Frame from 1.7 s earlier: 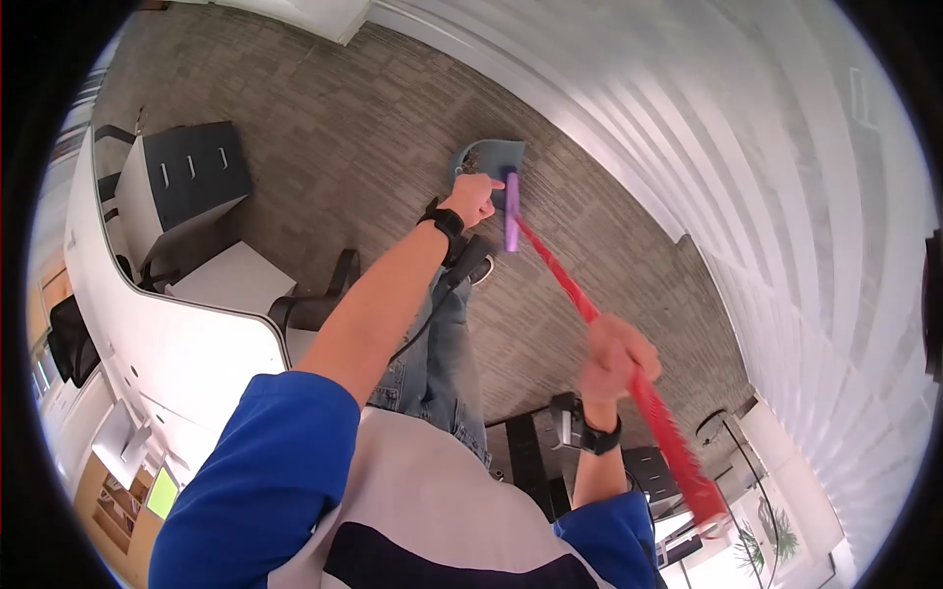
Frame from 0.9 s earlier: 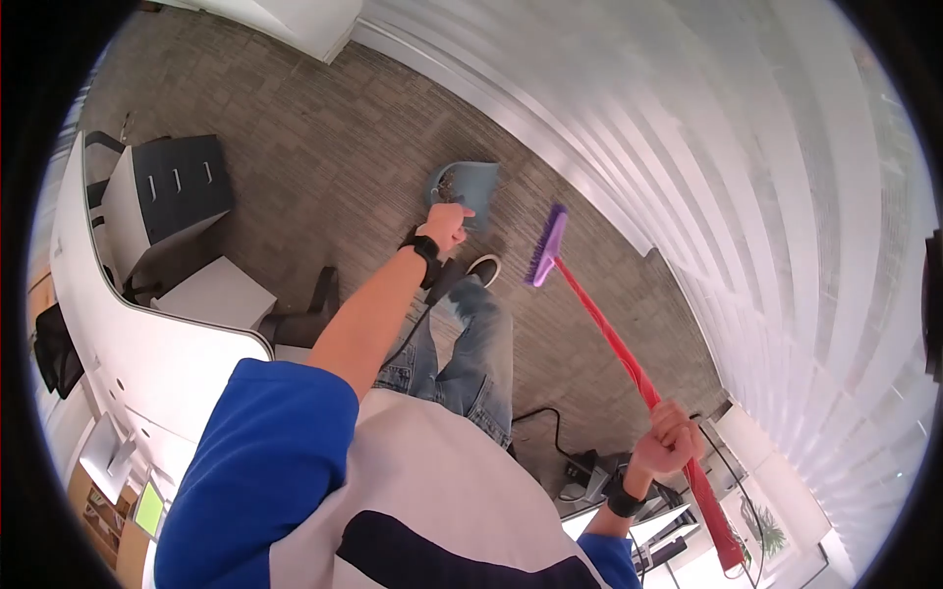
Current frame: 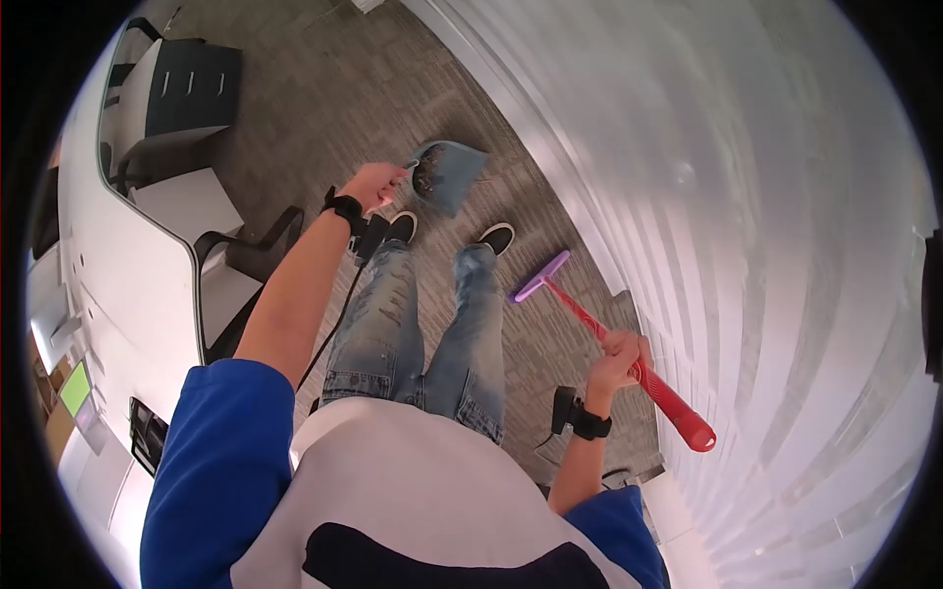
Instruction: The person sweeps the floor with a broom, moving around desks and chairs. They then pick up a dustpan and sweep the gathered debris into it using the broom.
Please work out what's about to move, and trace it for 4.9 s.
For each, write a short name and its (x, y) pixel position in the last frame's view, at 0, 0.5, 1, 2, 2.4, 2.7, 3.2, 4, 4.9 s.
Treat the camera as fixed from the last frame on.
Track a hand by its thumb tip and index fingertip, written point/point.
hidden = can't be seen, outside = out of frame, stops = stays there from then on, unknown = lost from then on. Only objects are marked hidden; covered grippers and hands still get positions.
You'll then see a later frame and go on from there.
broom with red handle and purple head: (582, 315) (495, 281) (422, 282) (356, 247) (436, 265) (379, 250) (416, 318) (470, 470) (479, 494)
blue-gray long-handled dustpan: (445, 174) (418, 171) (412, 170) (392, 169) (399, 170) (395, 170) (395, 179) (382, 240) (336, 342)
left hand: (393, 183)/(408, 174) (395, 183)/(410, 180) (395, 182)/(411, 181) (393, 183)/(409, 178) (398, 186)/(414, 184) (404, 191)/(418, 189) (393, 197)/(402, 195) (287, 295)/(277, 295) (249, 413)/(265, 411)
right hand: (629, 335)/(618, 355) (502, 286)/(499, 296) (425, 333)/(433, 344) (378, 270)/(381, 274) (480, 303)/(477, 304) (402, 254)/(397, 259) (507, 447)/(507, 460) (488, 503)/(479, 506) (507, 499)/(497, 505)

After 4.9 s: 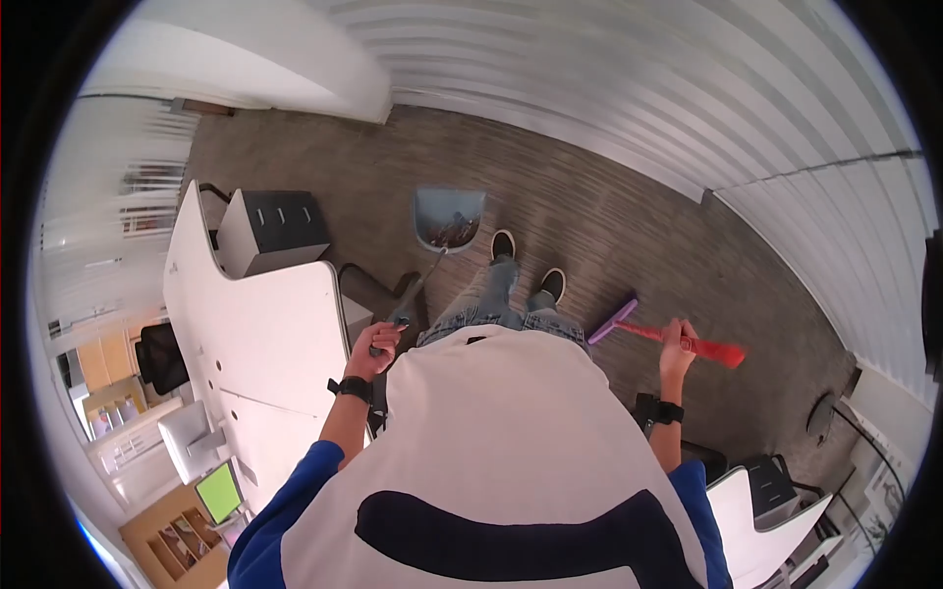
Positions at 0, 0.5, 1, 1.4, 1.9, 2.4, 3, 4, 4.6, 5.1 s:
broom with red handle and purple head: (645, 331) (627, 331) (637, 321) (643, 313) (620, 291) (512, 164) (408, 77) (349, 83) (316, 97) (292, 120)
blue-gray long-handled dustpan: (448, 221) (422, 199) (412, 230) (411, 239) (385, 221) (332, 173) (282, 130) (250, 94) (259, 90) (264, 106)
left hand: (387, 325)/(403, 324) (383, 322)/(392, 318) (386, 331)/(387, 334) (382, 334)/(386, 336) (367, 309)/(365, 316) (320, 247)/(321, 252) (264, 182)/(263, 187) (212, 124)/(218, 129) (213, 109)/(215, 115) (219, 120)/(223, 118)
right hand: (676, 320)/(672, 336) (656, 314)/(655, 330) (671, 301)/(673, 319) (675, 288)/(675, 306) (648, 259)/(654, 277) (526, 135)/(536, 150) (419, 61)/(426, 67) (353, 78)/(351, 81) (310, 104)/(305, 107) (277, 137)/(276, 140)

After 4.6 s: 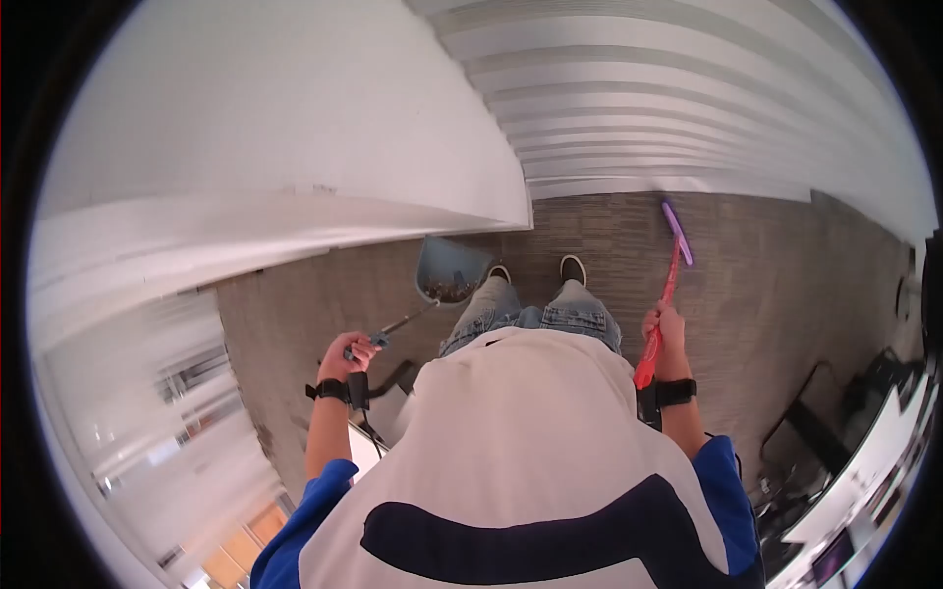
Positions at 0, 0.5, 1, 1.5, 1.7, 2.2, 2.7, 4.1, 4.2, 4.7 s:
broom with red handle and purple head: (669, 290) (569, 310) (546, 309) (555, 315) (565, 316) (576, 314) (582, 347) (489, 378) (478, 388) (478, 390)
blue-gray long-handled dustpan: (449, 274) (440, 287) (433, 286) (434, 286) (433, 284) (430, 285) (439, 283) (420, 307) (416, 312) (431, 303)
left hand: (364, 338)/(378, 346) (362, 338)/(364, 331) (353, 332)/(355, 327) (357, 331)/(355, 332) (358, 332)/(355, 333) (360, 334)/(358, 336) (360, 332)/(357, 334) (351, 317)/(346, 315) stops
right hand: (658, 300)/(657, 309) (557, 341)/(555, 347) (536, 349)/(535, 353) (552, 364)/(555, 367) (573, 382)/(576, 377) (591, 375)/(599, 365) (594, 405)/(602, 392) (480, 426)/(493, 416) (469, 438)/(483, 433) (479, 441)/(487, 435)

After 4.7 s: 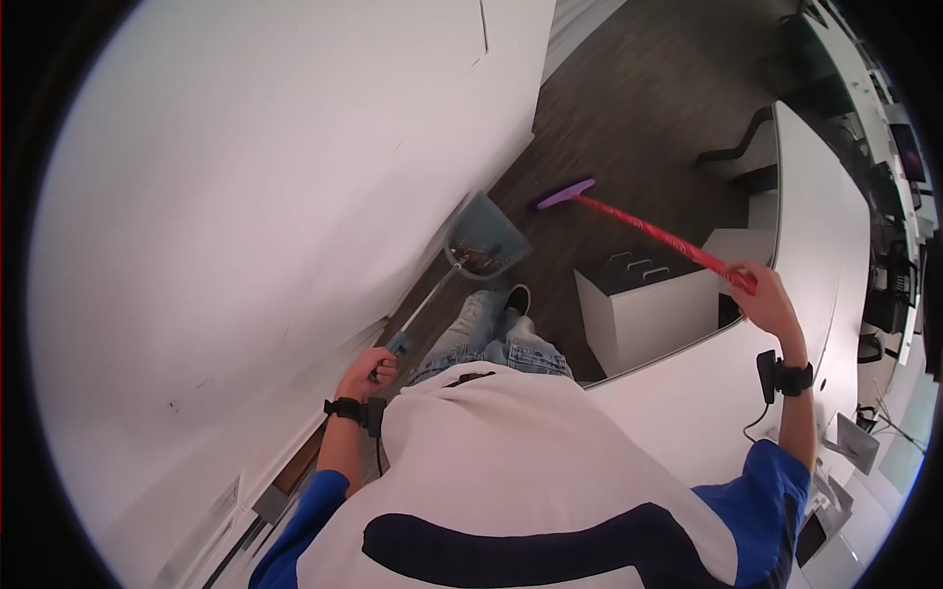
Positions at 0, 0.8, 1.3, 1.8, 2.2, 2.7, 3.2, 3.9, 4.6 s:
broom with red handle and purple head: (659, 233) (645, 133) (586, 101) (539, 192) (533, 261) (497, 344) (486, 425) (426, 499) (457, 516)
blue-gray long-handled dustpan: (483, 241) (454, 251) (452, 242) (443, 257) (444, 280) (424, 316) (398, 369) (365, 434) (374, 478)
left hand: (391, 357)/(387, 357) (392, 358)/(384, 362) (389, 358)/(380, 363) (387, 363)/(380, 368) (382, 373)/(380, 374) (375, 391)/(368, 392) (365, 460)/(361, 463) (346, 506)/(345, 508) (377, 542)/(375, 544)
right hand: (736, 291)/(734, 273) (721, 95)/(716, 119) (601, 78)/(596, 101) (517, 234)/(533, 242) (538, 297)/(541, 307) (509, 388)/(514, 398) (492, 459)/(499, 465) (431, 524)/(440, 529) (472, 520)/(478, 525)

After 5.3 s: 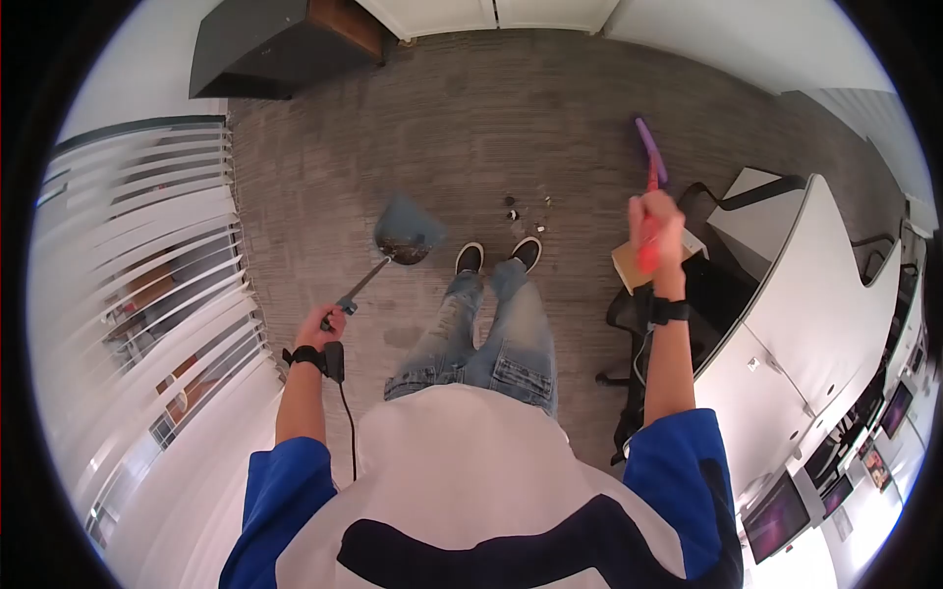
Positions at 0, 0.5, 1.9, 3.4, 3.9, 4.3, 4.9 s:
broom with red handle and purple head: (653, 191) (533, 265) (629, 210) (570, 236) (515, 270) (499, 271) (499, 270)
left hand: (336, 305)/(333, 309) (327, 304)/(328, 306) (620, 261)/(620, 258) (546, 307)/(546, 298) (474, 413)/(473, 394) (463, 366)/(468, 352) (455, 361)/(462, 345)
right hand: (638, 200)/(649, 216) (483, 332)/(494, 337) (637, 187)/(635, 190) (579, 197)/(578, 200) (518, 249)/(520, 252) (510, 239)/(511, 243) (521, 230)/(523, 232)

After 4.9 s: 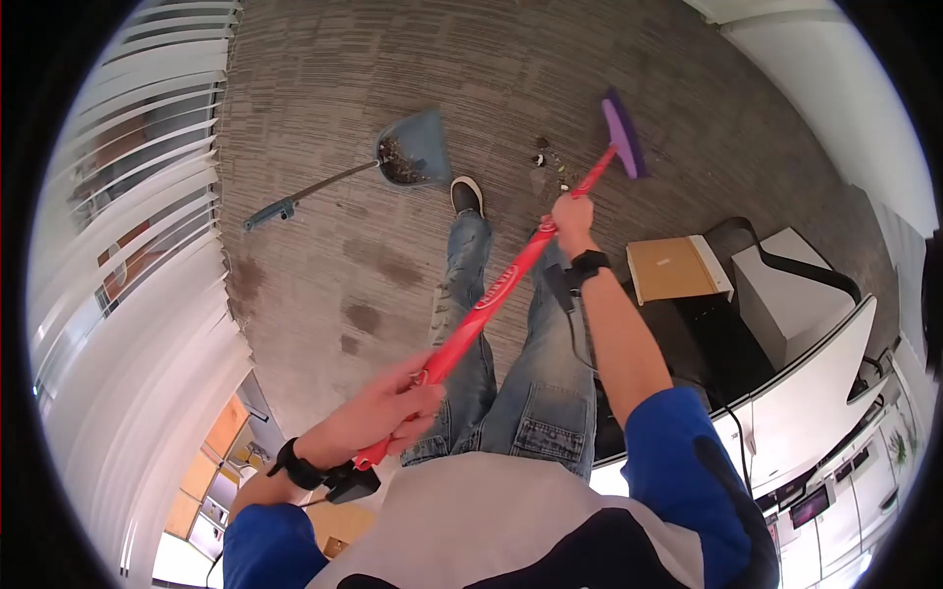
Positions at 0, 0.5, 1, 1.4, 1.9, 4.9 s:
broom with red handle and purple head: (533, 247) (425, 257) (300, 277) (430, 205) (451, 245) (546, 348)
left hand: (439, 402)/(454, 367) (292, 503)/(301, 454) (335, 569)/(332, 501) (429, 258)/(405, 242) (485, 247)/(482, 261) (542, 334)/(540, 336)
right hand: (566, 193)/(567, 197) (458, 217)/(466, 215) (324, 342)/(345, 318) (463, 300)/(453, 291) (483, 401)/(445, 387) (577, 460)/(561, 439)

